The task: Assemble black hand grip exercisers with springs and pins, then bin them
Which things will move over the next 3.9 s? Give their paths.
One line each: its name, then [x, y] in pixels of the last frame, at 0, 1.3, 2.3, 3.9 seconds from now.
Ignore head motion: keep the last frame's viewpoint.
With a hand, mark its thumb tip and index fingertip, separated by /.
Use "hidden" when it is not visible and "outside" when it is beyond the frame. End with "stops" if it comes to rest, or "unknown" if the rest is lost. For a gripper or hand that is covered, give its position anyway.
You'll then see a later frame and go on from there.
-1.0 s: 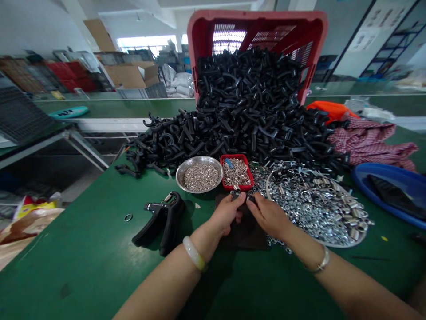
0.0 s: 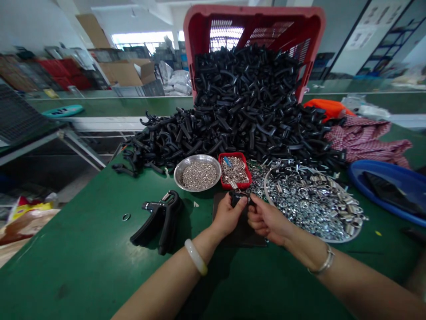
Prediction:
black grip handle with spring: [238, 198] [238, 199] [240, 211] [243, 205]
right hand: [250, 195]/[251, 212] [252, 194]/[253, 206] [254, 202]/[247, 192] [255, 208]/[252, 224]

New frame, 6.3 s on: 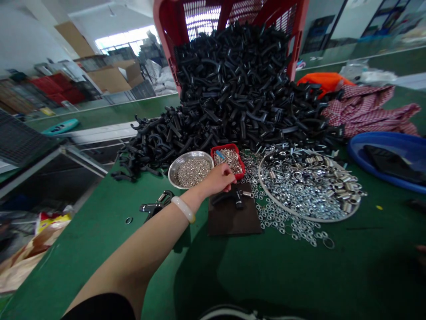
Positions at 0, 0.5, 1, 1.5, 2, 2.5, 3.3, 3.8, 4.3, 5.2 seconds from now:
wooden-handled hammer: hidden hidden [403, 232] [371, 234] [322, 230] [270, 216] [262, 216] [252, 209] [316, 212] [329, 225]
left hand: [234, 177]/[236, 177] [237, 187]/[238, 187] [240, 188]/[244, 185] [247, 209]/[234, 186] [247, 216]/[236, 194] [248, 219]/[234, 197] [243, 214]/[233, 197] [243, 214]/[231, 196] [244, 215]/[230, 195] [242, 213]/[230, 190]

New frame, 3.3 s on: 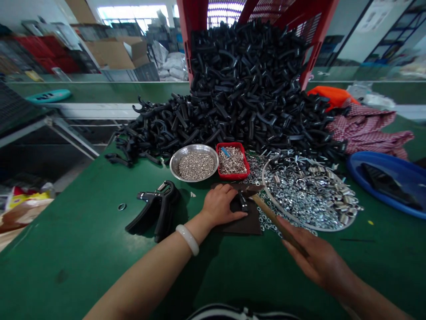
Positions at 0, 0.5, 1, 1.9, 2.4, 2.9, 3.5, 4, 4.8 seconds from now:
black grip handle with spring: [239, 201] [239, 200] [239, 199] [238, 196] [246, 191] [236, 193] [247, 185] [256, 192] [265, 193]
wooden-handled hammer: [274, 219] [271, 211] [343, 222] [343, 237] [417, 271] stops
left hand: [247, 215]/[236, 196] [247, 215]/[235, 195] [247, 215]/[234, 194] [246, 213]/[236, 189] [253, 200]/[245, 187] [235, 199]/[232, 192] [220, 177]/[218, 181] [186, 130]/[182, 136] [196, 133]/[195, 137]
right hand: [291, 242]/[281, 219] [293, 234]/[287, 209] [330, 241]/[349, 204] [334, 246]/[345, 216] [346, 222]/[355, 203] [251, 199]/[245, 198] [242, 175]/[242, 177] [252, 186]/[253, 187] [266, 183]/[266, 186]

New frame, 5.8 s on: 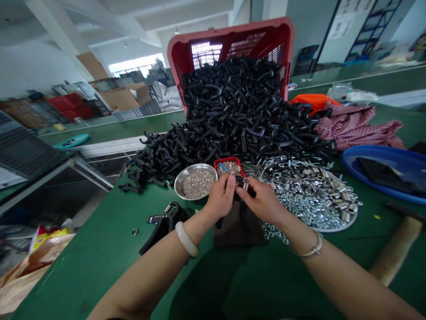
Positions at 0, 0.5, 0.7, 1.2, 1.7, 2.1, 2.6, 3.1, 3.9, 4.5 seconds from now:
black grip handle with spring: [241, 189] [240, 194] [240, 197] [239, 204] [235, 212] stops
plain black grip handle: [222, 213] [218, 217] [216, 222] [234, 195] [235, 198] [230, 200] [230, 200] [230, 200] [237, 202] [237, 201]
left hand: [234, 176]/[236, 187] [235, 179]/[233, 192] [236, 182]/[234, 195] [249, 218]/[234, 187] [245, 230]/[241, 195] [231, 182]/[227, 180] [229, 176]/[231, 173] [228, 195]/[232, 194] [233, 200]/[230, 201] [243, 227]/[236, 202]
right hand: [237, 190]/[239, 190] [235, 194]/[237, 198] [233, 200]/[237, 202] [240, 191]/[234, 199] [232, 180]/[233, 181] [234, 174]/[235, 175] [245, 187]/[240, 182] [249, 200]/[247, 201] [250, 206]/[246, 203] [259, 214]/[247, 202]

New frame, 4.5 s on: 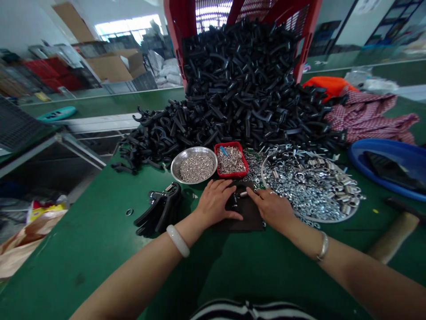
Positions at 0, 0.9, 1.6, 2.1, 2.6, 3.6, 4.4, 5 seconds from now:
plain black grip handle: [238, 188] [238, 184] [236, 185] [237, 185] [238, 185] [242, 201] [241, 199] [236, 200]
wooden-handled hammer: [393, 236] [397, 258] [274, 209] [332, 224] [414, 315] stops
small blue-handled tool: [224, 151] [224, 151] [224, 151] [224, 151] [224, 151] [224, 151] [238, 149] [251, 179]
left hand: [242, 214]/[236, 189] [242, 217]/[236, 182] [240, 217]/[234, 182] [241, 218]/[235, 181] [243, 207]/[235, 187] [239, 207]/[230, 179] [239, 207]/[229, 177] [239, 203]/[228, 176]
right hand: [259, 201]/[247, 189] [377, 259]/[409, 235] [294, 237]/[285, 210] [339, 251]/[344, 220] unknown

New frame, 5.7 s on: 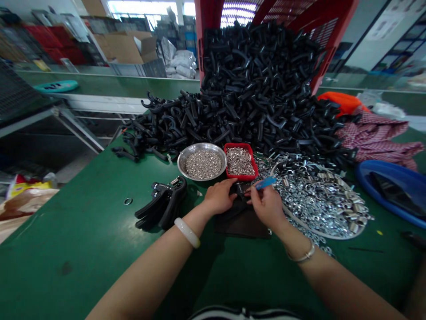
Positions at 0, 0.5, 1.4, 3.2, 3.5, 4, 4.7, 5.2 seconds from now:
small blue-handled tool: [262, 185] [268, 184] [267, 187] [244, 151] stops
left hand: [235, 196]/[237, 179] [235, 196]/[236, 178] [236, 197]/[237, 179] [205, 169]/[203, 169] [206, 168]/[205, 168] [208, 165]/[205, 166] [210, 165]/[209, 166] [239, 188]/[237, 186]

